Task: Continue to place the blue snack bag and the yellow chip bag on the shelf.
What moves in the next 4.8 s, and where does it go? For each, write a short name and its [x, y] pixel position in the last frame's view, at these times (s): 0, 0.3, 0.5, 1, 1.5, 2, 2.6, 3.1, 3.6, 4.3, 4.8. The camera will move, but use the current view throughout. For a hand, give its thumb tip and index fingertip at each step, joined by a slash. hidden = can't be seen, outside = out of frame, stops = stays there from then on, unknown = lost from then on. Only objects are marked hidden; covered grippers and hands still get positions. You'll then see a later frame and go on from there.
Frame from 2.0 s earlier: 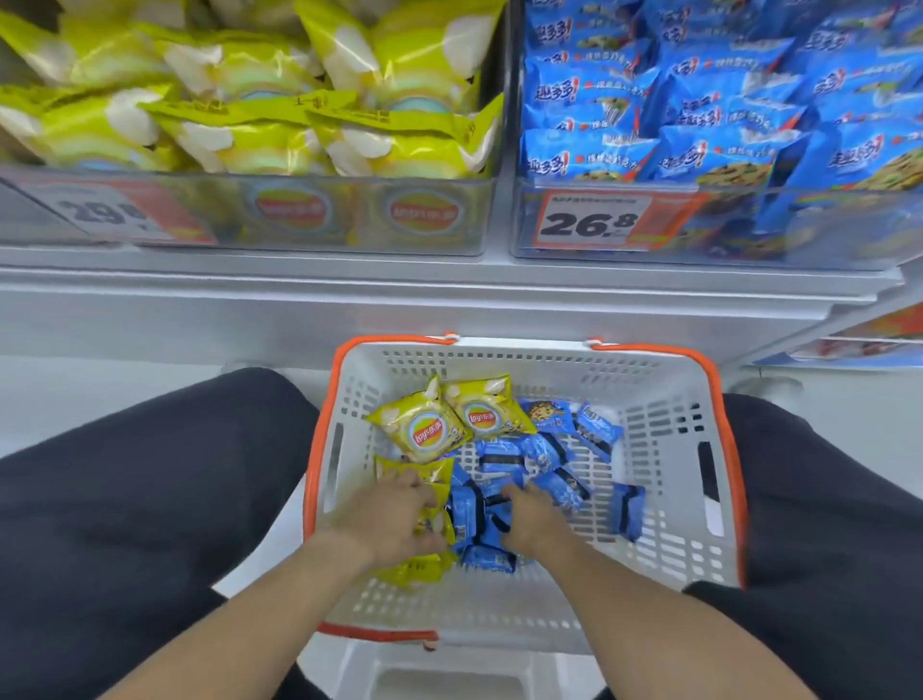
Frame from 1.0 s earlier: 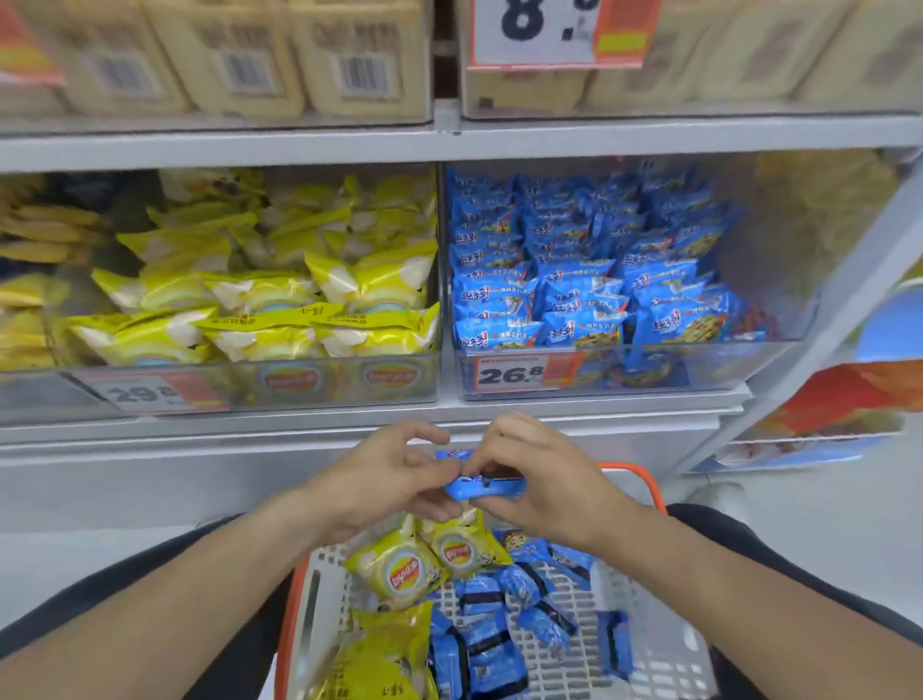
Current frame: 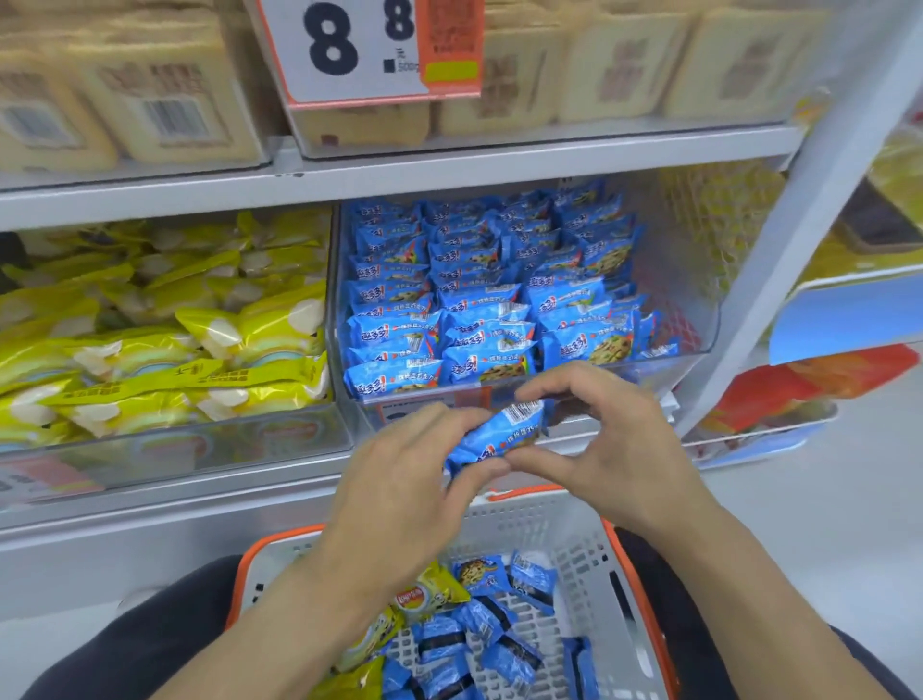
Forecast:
blue cookie snack bag: [498, 432] [583, 288] [631, 229] [621, 269] stops
blue cookie snack bag: outside outside outside outside outside outside outside outside outside [438, 551] [547, 351]
left hand: [510, 457]/[492, 417] [588, 309]/[574, 284] [630, 234]/[607, 212] [625, 270]/[602, 247] [615, 262]/[590, 282] [516, 453]/[522, 458] outside outside outside [422, 529]/[419, 515] [538, 366]/[537, 332]
right hand: [498, 457]/[519, 401] [641, 356]/[677, 319] [644, 346]/[678, 311] [651, 320]/[683, 292] [661, 315]/[679, 296] [630, 345]/[636, 326] [418, 697]/[414, 678] outside outside [450, 523]/[447, 492] [583, 351]/[619, 312]

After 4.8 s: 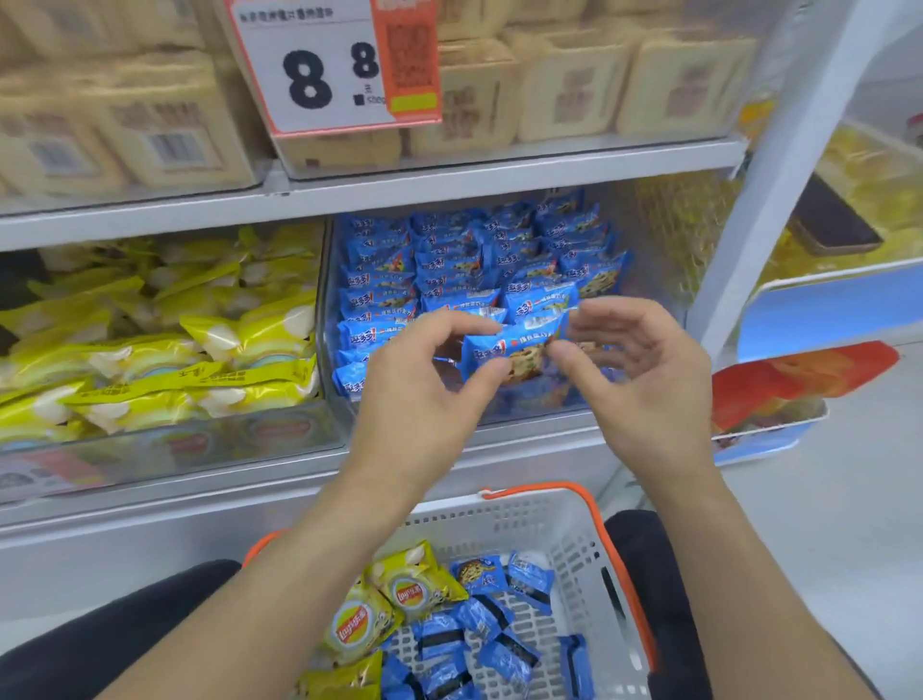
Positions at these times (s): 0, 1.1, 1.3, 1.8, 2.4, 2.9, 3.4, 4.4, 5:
blue cookie snack bag: [512, 348] [605, 285] [600, 287] [600, 287] [600, 287] [600, 287] [600, 287] hidden hidden
blue cookie snack bag: [444, 674] [444, 674] [444, 674] [444, 674] outside [423, 681] [434, 545] [588, 308] [598, 300]
left hand: [506, 362]/[502, 331] [588, 272]/[579, 269] [550, 275]/[556, 272] [396, 620]/[395, 609] outside/[346, 696] outside/[349, 670] [413, 546]/[417, 546] [489, 369]/[483, 336] [501, 422]/[495, 344]
right hand: [550, 349]/[580, 312] [623, 318]/[665, 275] [625, 326]/[666, 290] [426, 545]/[420, 519] outside/[392, 677] [427, 679]/[432, 644] [459, 557]/[446, 538] [589, 339]/[612, 297] [618, 304]/[601, 287]

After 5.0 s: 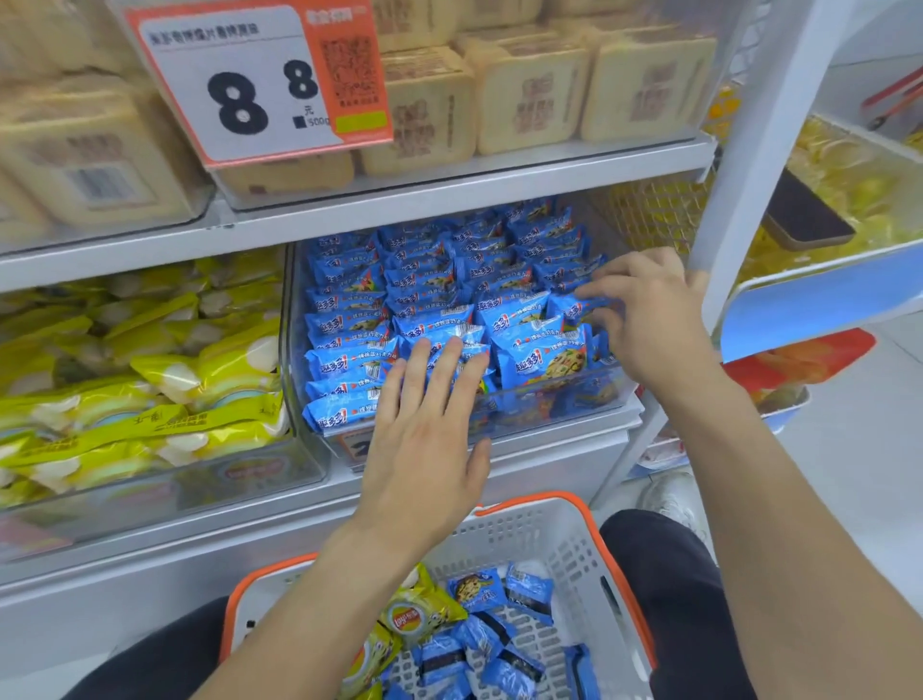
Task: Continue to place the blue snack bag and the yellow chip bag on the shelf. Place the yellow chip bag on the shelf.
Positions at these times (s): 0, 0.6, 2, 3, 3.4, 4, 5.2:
left hand: [485, 444]/[474, 362] [443, 443]/[452, 405] [249, 682]/[257, 637] outside [28, 464]/outside outside outside
right hand: [598, 310]/[579, 294] [639, 313]/[607, 282] [306, 604]/[321, 627] outside/[34, 353] outside/[38, 324] [11, 306]/[47, 258] [317, 683]/[307, 655]

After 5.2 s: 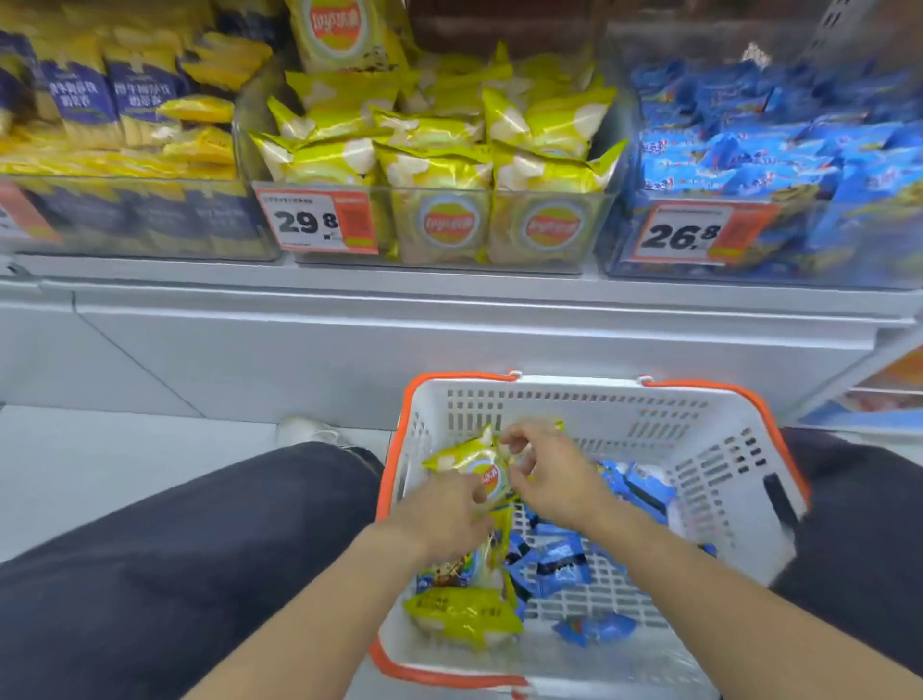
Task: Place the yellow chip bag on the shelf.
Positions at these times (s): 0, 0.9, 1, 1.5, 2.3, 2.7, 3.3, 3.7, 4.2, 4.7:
yellow Lay's chip bag: [463, 613] [479, 511] [481, 505] [485, 398] [374, 145] [345, 19] [343, 42] [331, 26] [324, 35] [324, 35]
left hand: [488, 516]/[480, 498] [451, 471]/[444, 498] [453, 456]/[443, 487] [454, 412]/[447, 387] [292, 145]/[300, 142] [315, 184]/[289, 126] [313, 193]/[288, 138] [308, 200]/[282, 127] [437, 382]/[445, 378] [492, 578]/[492, 538]
right hand: [510, 464]/[502, 441] [492, 488]/[490, 446] [503, 504]/[492, 446] [513, 407]/[511, 369] [369, 140]/[424, 93] [329, 36]/[385, 6] [345, 68]/[383, 14] [339, 26]/[378, 27] [480, 276]/[465, 264] [569, 573]/[554, 532]

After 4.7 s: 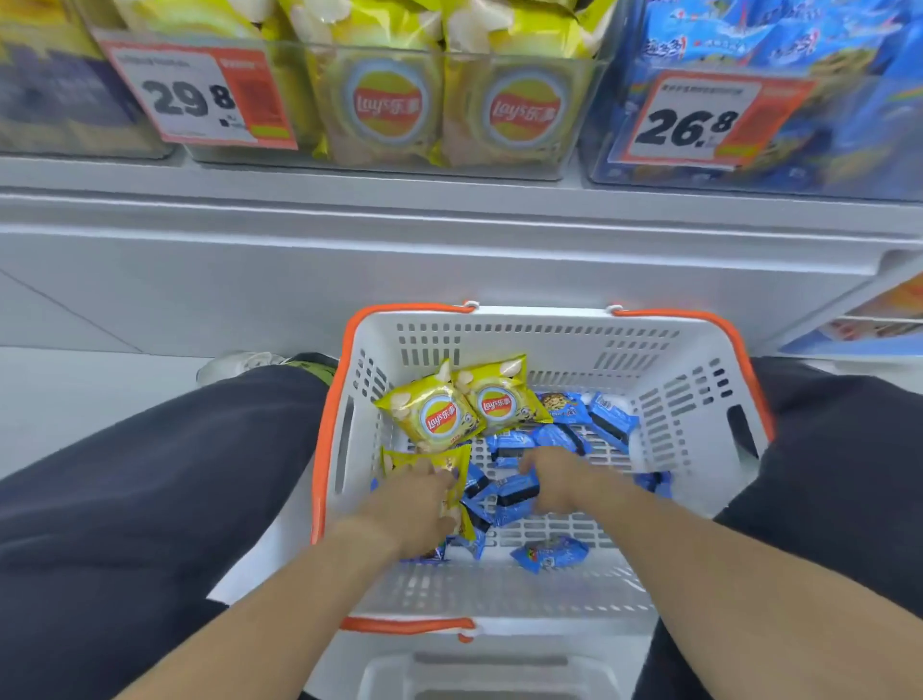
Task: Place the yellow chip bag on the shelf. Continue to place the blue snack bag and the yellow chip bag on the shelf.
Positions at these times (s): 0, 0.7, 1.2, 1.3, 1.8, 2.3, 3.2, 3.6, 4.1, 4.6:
blue cookie snack bag: [515, 497] [525, 494] [606, 379] [627, 351] [854, 193] outside outside outside stops
blue cookie snack bag: [549, 554] [549, 554] [549, 554] [549, 554] [549, 554] [549, 554] [549, 554] [549, 554] [549, 554] [530, 551]
left hand: [454, 517]/[456, 476] [469, 481]/[477, 455] [579, 373]/[578, 344] [599, 342]/[597, 319] [858, 254]/[805, 218] outside [862, 145]/[905, 55] [714, 277]/[726, 266] [446, 544]/[451, 496] [459, 527]/[452, 505]
right hand: [535, 506]/[521, 466] [500, 493]/[517, 478] [606, 337]/[605, 355] [655, 336]/[630, 317] [920, 183]/[880, 168] outside outside outside [535, 526]/[529, 500] [536, 552]/[536, 544]

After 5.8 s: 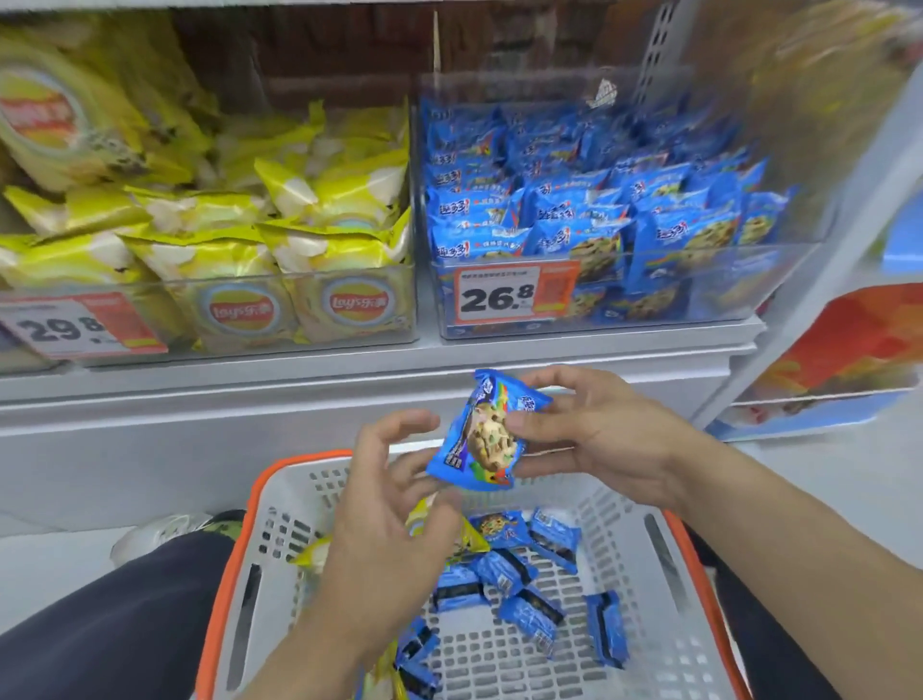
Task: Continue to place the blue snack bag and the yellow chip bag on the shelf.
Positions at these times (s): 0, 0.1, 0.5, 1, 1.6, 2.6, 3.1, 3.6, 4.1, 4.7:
blue cookie snack bag: [487, 430] [510, 419] [665, 279] [777, 194] [789, 193] [751, 219] hidden hidden hidden hidden
blue cookie snack bag: [531, 616] [531, 616] [531, 616] [531, 616] [531, 616] [531, 616] [531, 616] [531, 616] [521, 612] [400, 535]
left hand: [461, 482]/[443, 420] [495, 449]/[462, 392] [647, 315]/[638, 280] [689, 222]/[690, 203] [650, 227]/[688, 216] [686, 220]/[723, 210] [611, 321]/[635, 308] [385, 638]/[394, 585] [361, 696]/[385, 609] [397, 541]/[382, 483]
right hand: [505, 429]/[507, 400] [530, 425]/[523, 386] [698, 286]/[704, 231] [773, 200]/[782, 155] [808, 190]/[799, 155] [752, 225]/[730, 208] [715, 236]/[707, 205] [472, 583]/[464, 561] [526, 639]/[538, 591] [415, 541]/[400, 539]

